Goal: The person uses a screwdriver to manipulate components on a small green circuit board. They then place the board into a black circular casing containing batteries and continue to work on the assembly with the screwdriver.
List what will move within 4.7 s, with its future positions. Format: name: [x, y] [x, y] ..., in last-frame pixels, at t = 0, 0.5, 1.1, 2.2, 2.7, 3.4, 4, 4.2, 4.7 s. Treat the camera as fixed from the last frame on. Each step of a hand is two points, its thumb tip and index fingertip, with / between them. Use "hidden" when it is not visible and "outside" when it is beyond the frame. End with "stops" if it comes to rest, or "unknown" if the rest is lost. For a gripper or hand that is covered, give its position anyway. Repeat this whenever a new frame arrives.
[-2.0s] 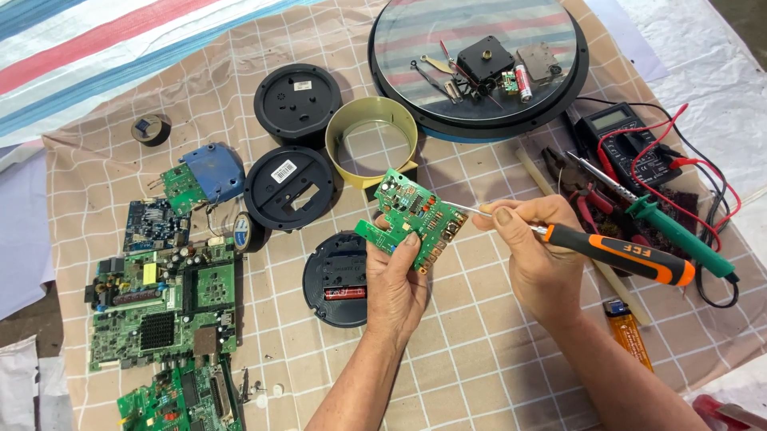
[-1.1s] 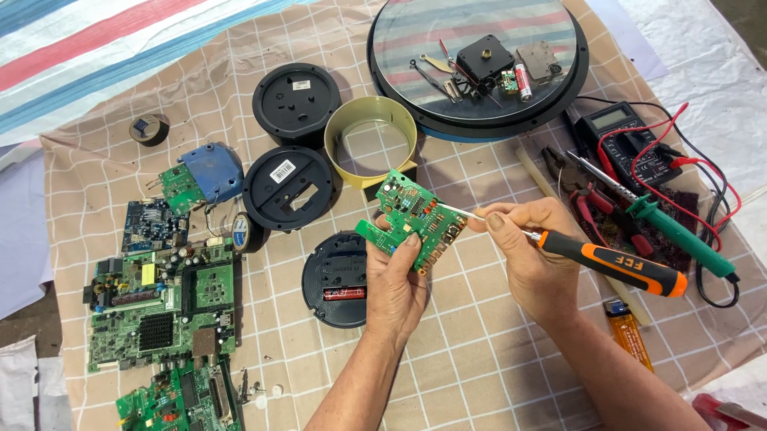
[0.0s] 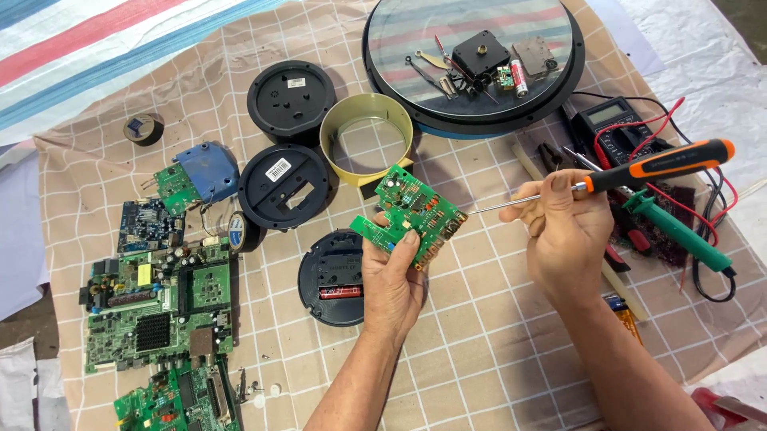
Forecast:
small green circuit board: [415, 217] [415, 215] [414, 215] [424, 212] [423, 212] [423, 212] [426, 211] stops
orange and black screwdriver: [599, 182] [597, 195] [593, 197] [586, 204] [582, 205] [580, 203] [586, 212] [574, 220] [554, 228]
left hand: [415, 233]/[389, 216] [407, 228]/[387, 210] [404, 228]/[389, 206] [429, 244]/[405, 206] [430, 243]/[405, 205] [429, 244]/[404, 207] [436, 253]/[409, 202] [441, 259]/[415, 201] [435, 260]/[414, 200]
right hand: [563, 173]/[553, 182] [546, 183]/[531, 198] [538, 188]/[523, 203] [531, 193]/[530, 204] [522, 195]/[521, 206] [518, 194]/[520, 206] [531, 203]/[525, 216] [517, 211]/[511, 226] [491, 221]/[491, 233]

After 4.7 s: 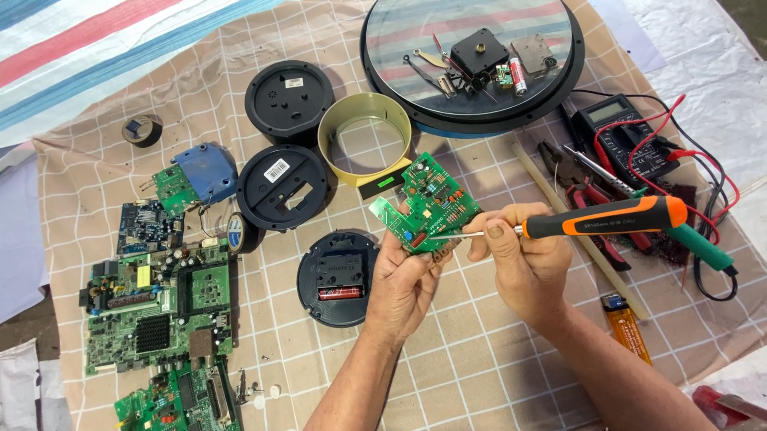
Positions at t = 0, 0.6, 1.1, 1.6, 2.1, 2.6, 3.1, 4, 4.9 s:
orange and black screwdriver: [552, 225] [548, 228] [546, 228] [543, 226] [582, 204] [556, 209] [547, 211] stops
left hand: [434, 258]/[412, 198] [423, 255]/[414, 200] [415, 248]/[412, 201] [417, 248]/[413, 203] [436, 248]/[418, 203] [440, 250]/[422, 204] [445, 251]/[426, 204] [435, 249]/[423, 205] [435, 249]/[421, 208]
right hand: [489, 218]/[489, 231] [485, 222]/[485, 234] [484, 223]/[485, 234] [483, 223]/[482, 228] [509, 203]/[538, 178] [500, 207]/[510, 193] [493, 212]/[504, 201] [486, 215]/[498, 207] [490, 211]/[497, 207]

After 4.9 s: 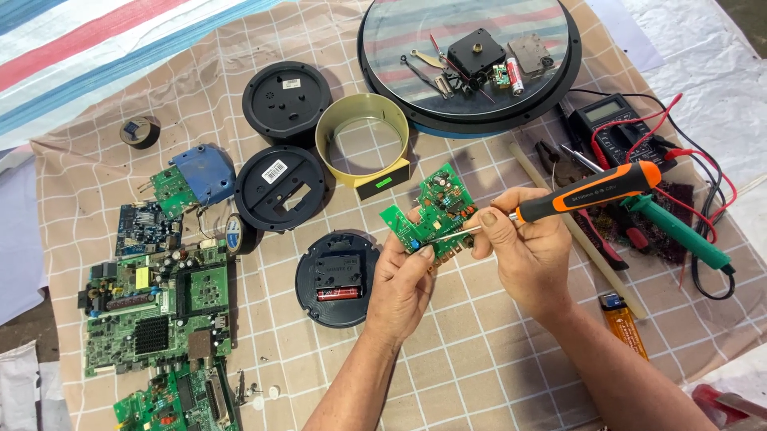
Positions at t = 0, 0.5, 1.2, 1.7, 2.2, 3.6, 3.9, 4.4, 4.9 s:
small green circuit board: [436, 217] [439, 218] [440, 216] [441, 217] [438, 217] [454, 221] [454, 218] [438, 224] [438, 224]
orange and black screwdriver: [541, 208] [540, 206] [546, 205] [544, 204] [548, 205] [590, 201] [576, 206] [562, 212] [500, 226]
left hand: [434, 247]/[420, 205] [438, 251]/[423, 210] [443, 253]/[429, 207] [445, 254]/[430, 206] [443, 253]/[426, 207] [467, 256]/[443, 205] [466, 252]/[407, 206] [427, 282]/[418, 242] [315, 257]/[307, 243]
right hand: [489, 209]/[496, 204] [489, 209]/[498, 204] [494, 206]/[503, 201] [492, 206]/[499, 202] [501, 203]/[504, 201] [533, 191]/[541, 193] [518, 202]/[527, 200] [509, 208]/[494, 217] [453, 227]/[461, 225]

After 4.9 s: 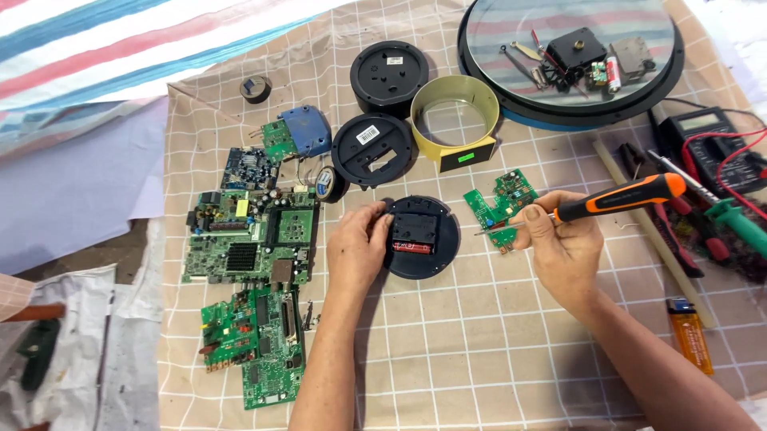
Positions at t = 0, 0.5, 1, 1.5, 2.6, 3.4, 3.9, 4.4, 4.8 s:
orange and black screwdriver: [578, 208] [572, 191] [574, 196] [565, 201] [589, 230] [595, 233] [598, 236] [593, 235] [591, 234]
round black clock with red battery: [418, 237] [443, 240] [443, 232] [442, 232] [440, 241] [447, 246] stops
left hand: [390, 217]/[385, 203] [406, 219]/[402, 204] [412, 209]/[409, 197] [409, 215]/[400, 192] [403, 223]/[392, 209] [413, 231]/[403, 205] [419, 233]/[413, 205] stops
right hand: [530, 204]/[537, 204] [526, 186]/[531, 187] [533, 189]/[533, 189] [522, 195]/[525, 194] [535, 220]/[541, 214] [540, 223]/[546, 218] [541, 224]/[546, 217] [536, 225]/[543, 218] [531, 223]/[539, 218]

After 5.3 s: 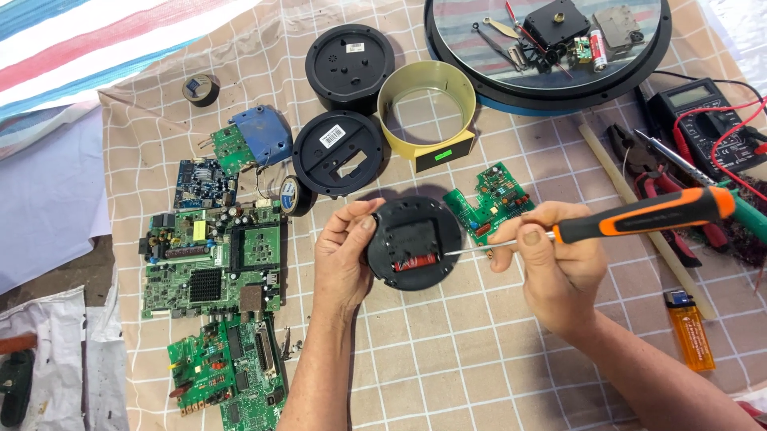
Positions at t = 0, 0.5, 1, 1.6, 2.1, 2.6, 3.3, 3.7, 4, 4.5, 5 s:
small green circuit board: [490, 204] [490, 204] [490, 204] [490, 204] [490, 204] [490, 204] [495, 197] [492, 203] [504, 203] [558, 199] [560, 197]
orange and black screwdriver: [584, 227] [552, 228] [539, 232] [600, 198] [595, 209] [585, 215] [632, 193] stops
round black clock with red battery: [413, 243] [413, 236] [415, 236] [428, 240] [428, 240] [428, 240] [428, 240] [428, 240] [428, 240] [428, 240] [439, 243]
left hand: [370, 220]/[366, 206] [370, 216]/[372, 204] [374, 216]/[377, 205] [375, 220]/[378, 207] [376, 226]/[381, 212] [386, 222]/[393, 210] [390, 225]/[398, 211] [391, 224]/[399, 211] [392, 224]/[400, 211] [393, 225]/[403, 211] [400, 224]/[406, 213]
right hand: [530, 227]/[534, 220] [498, 224]/[503, 219] [484, 228]/[488, 222] [537, 186]/[546, 184] [555, 185]/[558, 170] [576, 194]/[556, 183] [485, 242]/[509, 199] [484, 250]/[500, 199] [511, 234]/[529, 174] [570, 229]/[588, 208] [467, 256]/[472, 228]

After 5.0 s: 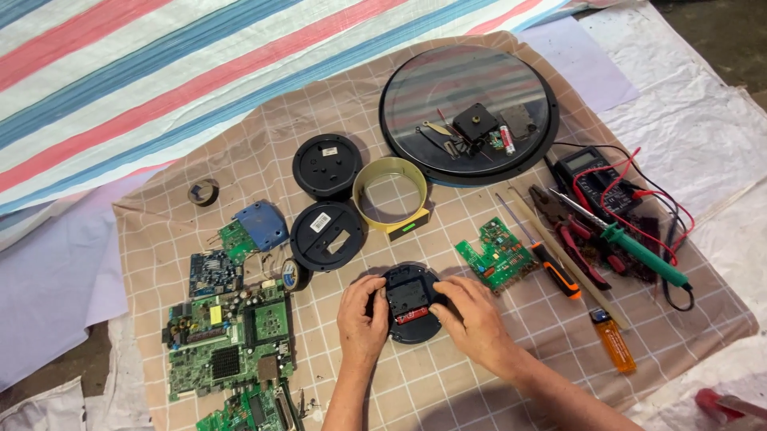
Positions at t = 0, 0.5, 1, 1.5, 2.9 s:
deep black round casing with small sticker: [327, 165] [327, 165] [327, 165] [331, 158] [294, 158]
left hand: [380, 291]/[383, 282] [333, 267]/[335, 258] [358, 167]/[305, 140] [373, 152]/[311, 132] [285, 136]/[277, 119]
right hand: [435, 308]/[436, 284] [438, 287]/[436, 275] stops

